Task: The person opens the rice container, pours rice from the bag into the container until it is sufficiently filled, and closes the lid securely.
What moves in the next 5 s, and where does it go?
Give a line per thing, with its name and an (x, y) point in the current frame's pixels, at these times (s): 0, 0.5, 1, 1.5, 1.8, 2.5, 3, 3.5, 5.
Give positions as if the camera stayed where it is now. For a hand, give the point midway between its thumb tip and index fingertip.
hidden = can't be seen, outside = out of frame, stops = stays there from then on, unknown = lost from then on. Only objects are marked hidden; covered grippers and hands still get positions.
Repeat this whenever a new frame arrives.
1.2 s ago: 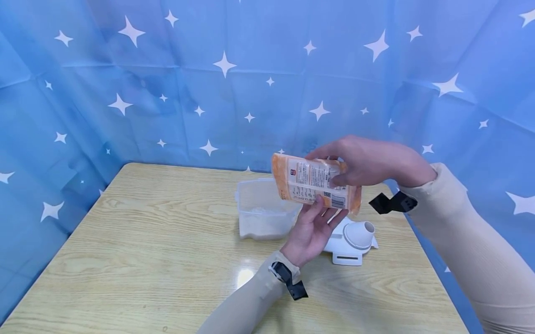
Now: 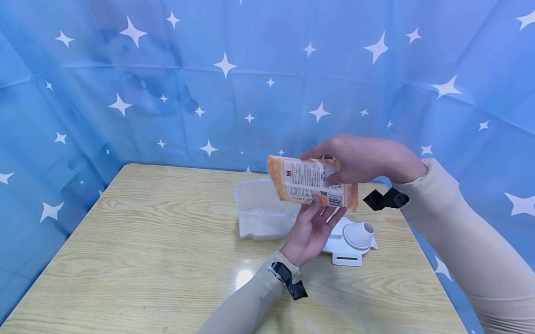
right hand: (321, 174) (320, 174) (317, 173) (316, 173) (316, 172) (315, 172) (314, 172) (317, 160) (336, 169)

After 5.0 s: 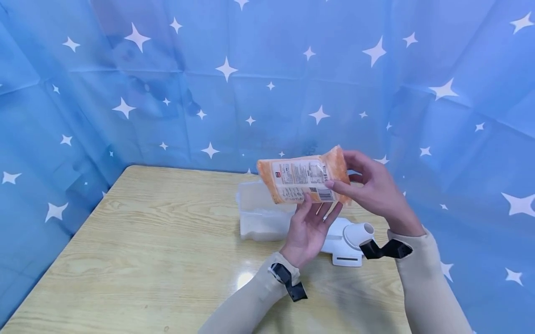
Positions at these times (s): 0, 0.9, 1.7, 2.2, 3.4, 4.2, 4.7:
orange and white rice bag: (305, 177) (300, 174) (298, 175) (291, 177) (272, 169) (274, 167) (277, 160)
left hand: (319, 186) (328, 204) (289, 198) (273, 181) (269, 172) (266, 168) (258, 169)
right hand: (335, 169) (325, 163) (318, 163) (308, 167) (303, 150) (297, 153) (309, 151)

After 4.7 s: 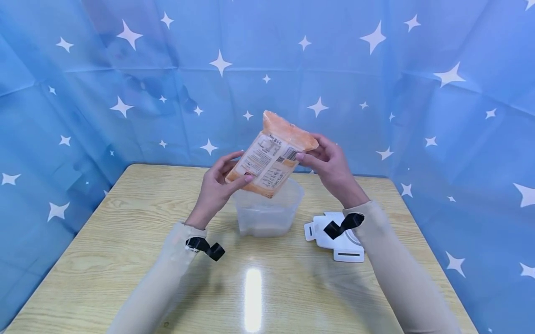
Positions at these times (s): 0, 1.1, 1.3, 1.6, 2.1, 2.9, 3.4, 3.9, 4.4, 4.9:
orange and white rice bag: (272, 156) (275, 161) (273, 164) (277, 168) (284, 174) (300, 168) (331, 156) (341, 153) (326, 164) (313, 178)
left hand: (252, 165) (254, 170) (254, 168) (258, 168) (271, 171) (259, 169) (244, 180) (249, 196) stops
right hand: (304, 145) (317, 161) (318, 161) (318, 158) (306, 173) (325, 174) (355, 170) (358, 164) (342, 170) (330, 181)

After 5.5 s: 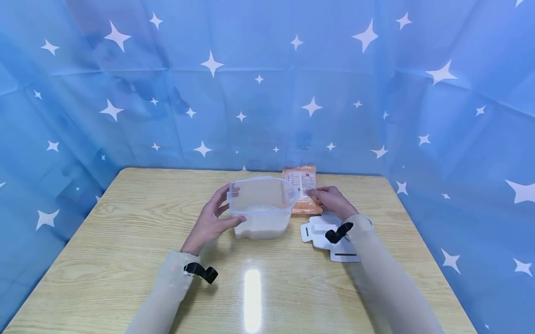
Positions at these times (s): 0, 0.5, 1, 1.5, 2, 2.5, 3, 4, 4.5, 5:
orange and white rice bag: (302, 190) (301, 191) (292, 194) stops
white container lid with spout: (332, 236) (332, 236) (332, 236) (332, 236) (332, 236) (332, 236) (336, 237) (339, 212) (315, 190) (289, 177)
right hand: (315, 192) (317, 189) (324, 185) (327, 201) (329, 226) (331, 229) (337, 230) (348, 202) (328, 180) (301, 164)

